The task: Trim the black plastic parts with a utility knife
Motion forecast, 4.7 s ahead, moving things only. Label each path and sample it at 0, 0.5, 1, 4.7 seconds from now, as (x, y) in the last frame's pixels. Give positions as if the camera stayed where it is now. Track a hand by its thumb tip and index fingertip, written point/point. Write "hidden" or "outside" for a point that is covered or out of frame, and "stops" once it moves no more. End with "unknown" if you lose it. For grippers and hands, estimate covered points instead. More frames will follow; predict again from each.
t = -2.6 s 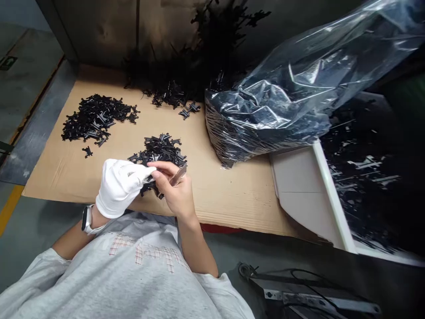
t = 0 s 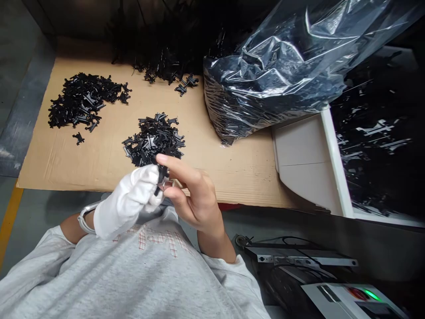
metal utility knife: (174, 184) (172, 187) (170, 185) (181, 168)
right hand: (164, 192)/(154, 154) (155, 195)/(142, 162) (158, 193)/(142, 165) (183, 166)/(160, 155)

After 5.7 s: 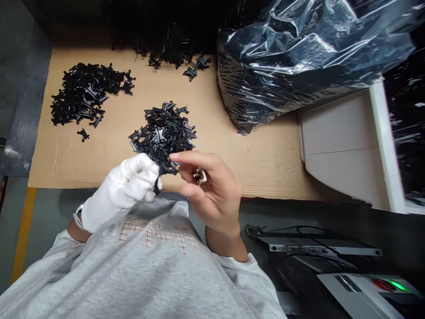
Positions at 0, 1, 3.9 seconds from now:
metal utility knife: (199, 175) (192, 133) (186, 190)
black plastic part: (83, 134) (88, 141) hidden
left hand: (160, 166)/(149, 181) (98, 141)/(91, 145) (185, 166)/(169, 223)
right hand: (176, 183)/(168, 160) (171, 129)/(170, 132) (175, 203)/(154, 166)

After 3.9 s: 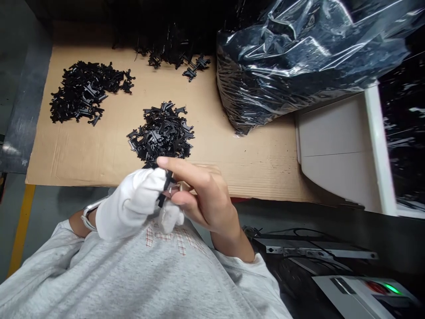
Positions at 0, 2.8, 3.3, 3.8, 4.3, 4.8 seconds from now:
metal utility knife: (179, 187) (218, 170) (223, 171) (218, 164) (209, 164) (184, 175)
black plastic part: (165, 187) (157, 169) (157, 167) (161, 173) (166, 174) (159, 176)
right hand: (169, 200)/(149, 163) (160, 169)/(164, 174) (164, 168)/(172, 178) (178, 157)/(182, 173) (172, 167)/(174, 175) (181, 179)/(170, 148)

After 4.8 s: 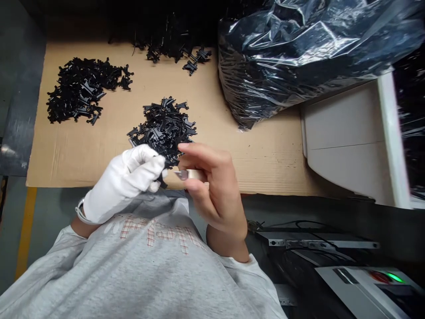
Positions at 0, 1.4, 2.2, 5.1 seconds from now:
metal utility knife: (190, 175) (187, 154) (192, 132) (172, 186)
black plastic part: (163, 176) (159, 157) (105, 124) hidden
left hand: (167, 156)/(161, 169) (162, 153)/(151, 167) (106, 129)/(107, 131) unknown
right hand: (187, 179)/(174, 147) (157, 155)/(157, 157) (179, 130)/(173, 142) (165, 198)/(142, 156)

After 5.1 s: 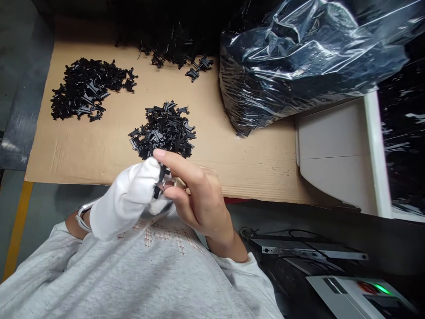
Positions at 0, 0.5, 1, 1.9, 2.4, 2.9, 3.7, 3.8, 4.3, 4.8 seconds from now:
metal utility knife: (173, 183) (170, 183) (203, 172) (172, 179) (175, 178) (207, 155) (178, 167) (178, 167) (198, 164) (187, 125)
black plastic part: hidden hidden (165, 177) (160, 178) (155, 170) (162, 169) (158, 163) (158, 165) (163, 165) (98, 119)
right hand: (165, 194)/(146, 153) (162, 193)/(145, 156) (159, 180)/(151, 159) (168, 185)/(147, 158) (176, 187)/(160, 155) (162, 163)/(174, 167) (169, 172)/(158, 149) (168, 172)/(156, 151) (166, 160)/(162, 156) (172, 122)/(172, 129)

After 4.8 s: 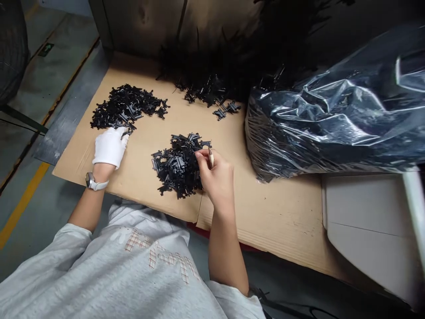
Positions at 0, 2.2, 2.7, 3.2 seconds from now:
metal utility knife: (211, 159) (200, 221) (195, 216) (201, 216)
left hand: (126, 136)/(125, 131) (199, 193)/(184, 226) unknown
right hand: (197, 153)/(194, 158) (191, 224)/(187, 187) (185, 221)/(180, 186) (188, 221)/(186, 186)

